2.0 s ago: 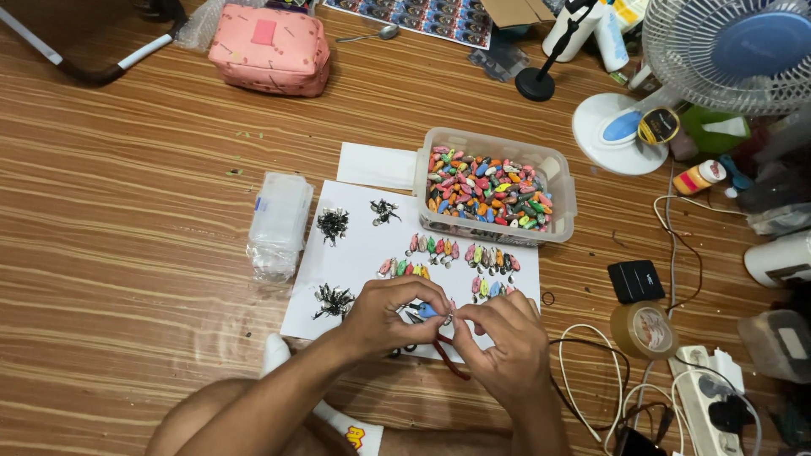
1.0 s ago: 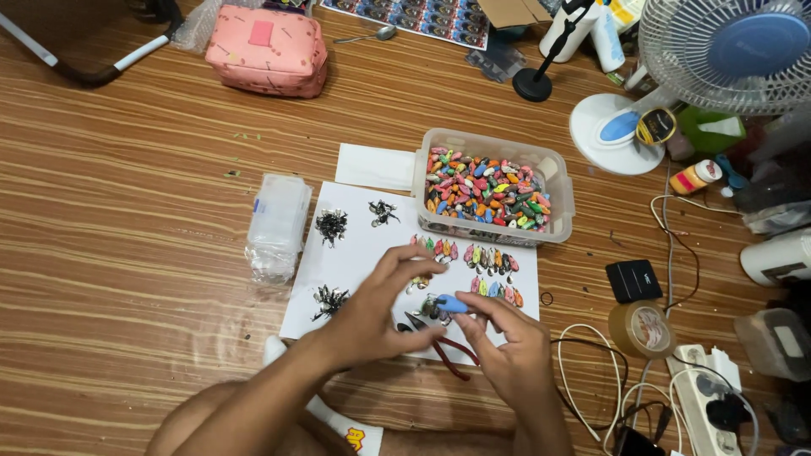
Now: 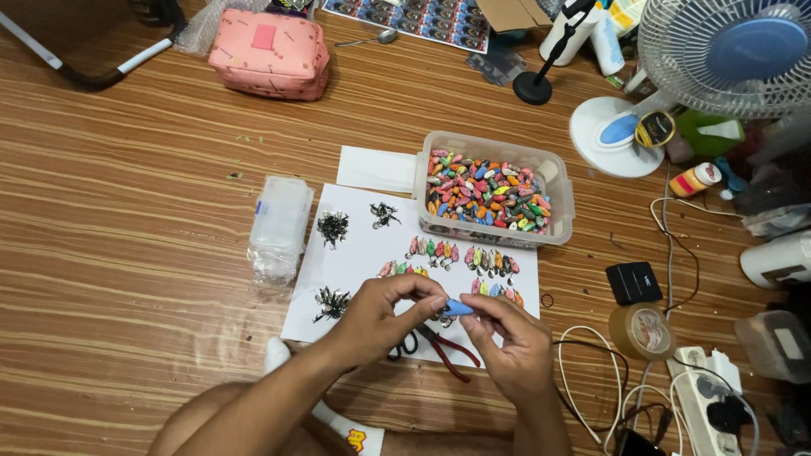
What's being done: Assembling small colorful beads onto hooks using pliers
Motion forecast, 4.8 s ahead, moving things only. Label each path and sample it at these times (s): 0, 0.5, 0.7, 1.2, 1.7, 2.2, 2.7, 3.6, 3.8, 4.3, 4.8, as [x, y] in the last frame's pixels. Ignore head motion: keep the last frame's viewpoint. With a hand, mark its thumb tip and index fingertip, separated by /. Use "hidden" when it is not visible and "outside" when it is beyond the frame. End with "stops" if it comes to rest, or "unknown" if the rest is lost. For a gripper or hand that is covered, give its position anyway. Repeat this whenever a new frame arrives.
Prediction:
blue bead lure with hook: [457, 308] [464, 308] [462, 311] [458, 322] [455, 315] [447, 331] [449, 327] [451, 320] [450, 319] [443, 313] [443, 303]
left hand: [440, 306]/[447, 305] [445, 319]/[445, 314] [448, 323]/[447, 312] [458, 322]/[463, 314] [453, 317]/[452, 318] [452, 324]/[452, 327] [435, 320]/[447, 317] [452, 333]/[450, 316] [452, 329]/[443, 311] [447, 320]/[429, 296] [444, 312]/[429, 286]
right hand: [465, 324]/[464, 302] [490, 310]/[492, 303] [482, 314]/[480, 300] [472, 319]/[470, 312] [472, 317]/[474, 311] [472, 320]/[470, 314] [465, 319]/[465, 313] [468, 320]/[467, 309] [465, 319]/[462, 311] [553, 309]/[554, 300] [460, 312]/[460, 312]

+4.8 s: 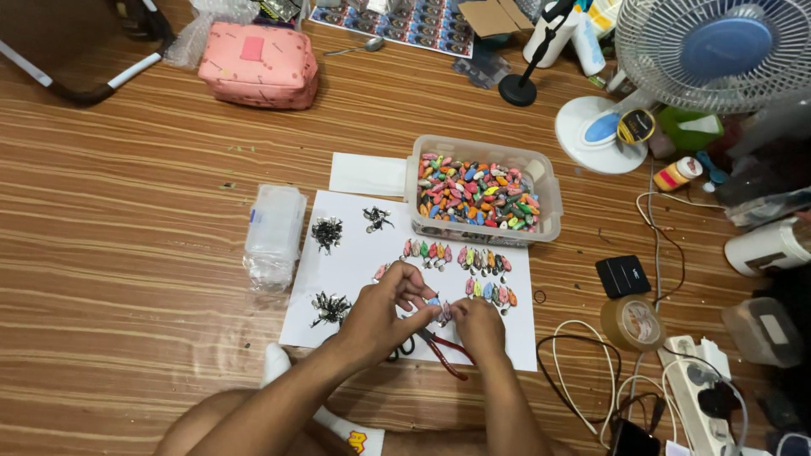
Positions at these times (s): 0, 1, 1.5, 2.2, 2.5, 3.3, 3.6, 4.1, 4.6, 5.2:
blue bead lure with hook: [433, 304] [434, 310] [433, 309] [438, 312] [441, 308] [439, 313] [439, 317] [437, 315] [441, 314] [426, 283]
left hand: [435, 313]/[419, 287] [430, 307]/[438, 302] [431, 311]/[437, 304] [436, 305]/[433, 312] [435, 317]/[449, 304] [432, 325]/[446, 307] [431, 324]/[445, 311] [430, 334]/[445, 297] [426, 312]/[441, 298] [421, 291]/[433, 265]
right hand: [452, 312]/[452, 313] [446, 320]/[446, 311] [446, 324]/[447, 306] [445, 328]/[449, 311] [455, 325]/[458, 310] [452, 334]/[458, 315] [451, 338]/[458, 316] [447, 340]/[456, 320] [441, 340]/[460, 332] [439, 309]/[445, 299]

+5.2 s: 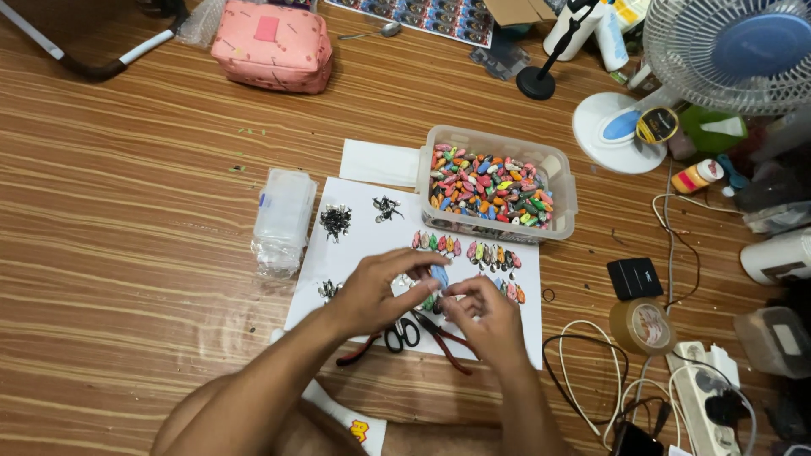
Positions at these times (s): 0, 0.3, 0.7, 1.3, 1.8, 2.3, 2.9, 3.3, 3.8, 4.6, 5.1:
blue bead lure with hook: [438, 276] [429, 266] [432, 273] [441, 291] [441, 292] [438, 293] [424, 261] [445, 279] [452, 300] [450, 310] [451, 307]
red-handled needle-nose pliers: [437, 334] [435, 329] [447, 328] [493, 324] [492, 328] [500, 313] [490, 293] [492, 326] [503, 330] [495, 350] [494, 340]
left hand: [433, 283]/[447, 258] [434, 286]/[438, 253] [438, 289]/[444, 262] [443, 312]/[451, 284] [443, 317]/[449, 292] [442, 312]/[442, 293] [426, 273]/[433, 249] [436, 291]/[450, 259] [444, 306]/[456, 296] [438, 318]/[454, 299] [438, 311]/[455, 297]
right hand: [449, 303]/[456, 293] [443, 349]/[452, 327] [447, 329]/[460, 333] [509, 325]/[507, 304] [516, 331]/[509, 302] [521, 307]/[531, 296] [501, 294]/[503, 286] [449, 303]/[459, 283] [460, 318]/[472, 298] [453, 336]/[473, 316] [449, 330]/[475, 319]

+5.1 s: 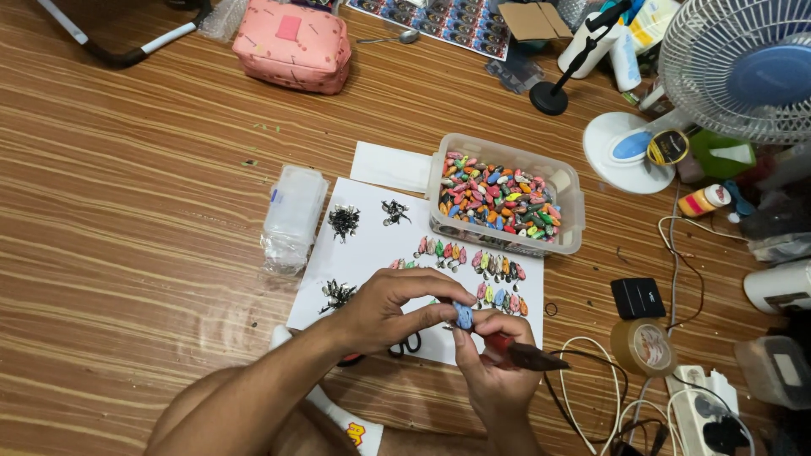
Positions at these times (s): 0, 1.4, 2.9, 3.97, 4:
blue bead lure with hook: [463, 315] [458, 316] [438, 280] [456, 312] [457, 312]
red-handled needle-nose pliers: [513, 352] [500, 342] [421, 334] [419, 350] [419, 350]
left hand: [451, 319]/[469, 306] [456, 346]/[469, 319] [444, 301]/[452, 279] [458, 332]/[471, 308] [460, 333]/[472, 309]
right hand: [458, 338]/[485, 329] [490, 353]/[479, 344] [420, 343]/[428, 334] [469, 322]/[468, 315] [470, 321]/[469, 315]

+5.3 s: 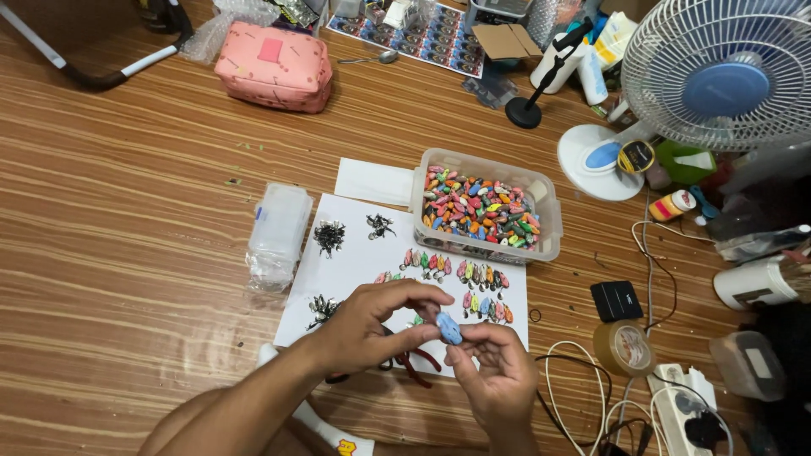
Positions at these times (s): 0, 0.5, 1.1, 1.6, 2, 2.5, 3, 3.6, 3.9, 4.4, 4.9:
blue bead lure with hook: [449, 328] [445, 334] [445, 333] [443, 329] [443, 328] [423, 296] [429, 296] [440, 323] [441, 328] [442, 334] [441, 347]
red-handled needle-nose pliers: [407, 358] [407, 358] [407, 358] [407, 358] [407, 358] [406, 349] [476, 316] [502, 343] [502, 348] [505, 348] [503, 357]
left hand: [432, 337]/[448, 304] [432, 330]/[449, 311] [431, 333]/[447, 310] [428, 329]/[446, 306] [429, 329]/[450, 298] [418, 301]/[440, 298] [429, 312]/[444, 292] [442, 338]/[461, 318] [438, 343]/[464, 324] [439, 352]/[465, 335] [439, 362]/[462, 346]
right hand: [452, 353]/[466, 333] [441, 365]/[464, 352] [442, 363]/[463, 349] [440, 359]/[461, 350] [442, 355]/[461, 346] [406, 371]/[414, 348] [470, 328]/[467, 331] [503, 361]/[495, 337] [503, 362]/[493, 352] [502, 356]/[511, 361] [506, 370]/[517, 376]

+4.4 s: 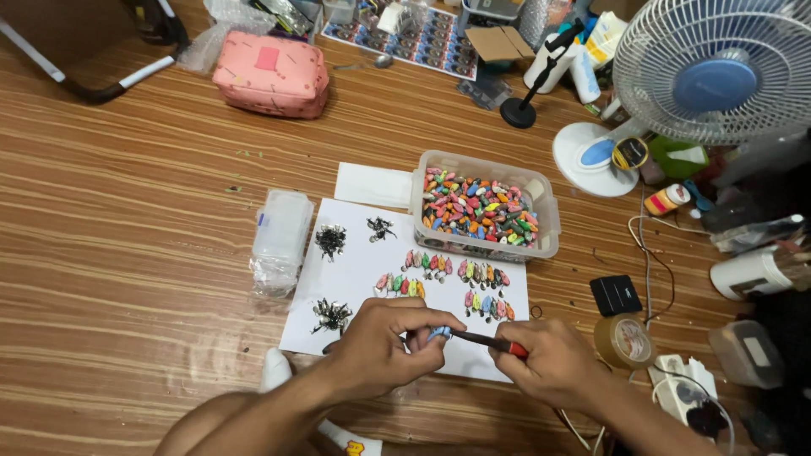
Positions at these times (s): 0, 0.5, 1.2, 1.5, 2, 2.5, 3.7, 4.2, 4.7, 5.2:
blue bead lure with hook: [440, 332] [439, 344] [449, 343] [447, 349] [417, 292] [434, 308] [448, 341] [454, 322] stops
red-handled needle-nose pliers: [502, 345] [501, 353] [471, 350] [471, 351] [436, 331] [405, 351] [412, 359] stops
left hand: [437, 349]/[462, 332] [438, 360]/[460, 344] [451, 347]/[462, 331] [447, 356]/[460, 342] [420, 302]/[432, 283] [423, 302]/[437, 305] [438, 352]/[454, 334] [440, 319]/[457, 306] [443, 322]/[456, 289] [442, 326]/[452, 275]
right hand: [500, 353]/[509, 358] [505, 367]/[515, 372] [455, 362]/[465, 381] [463, 367]/[474, 379] [432, 340]/[428, 338] [402, 362]/[412, 353] [459, 363]/[464, 340] [452, 350]/[470, 334] stops

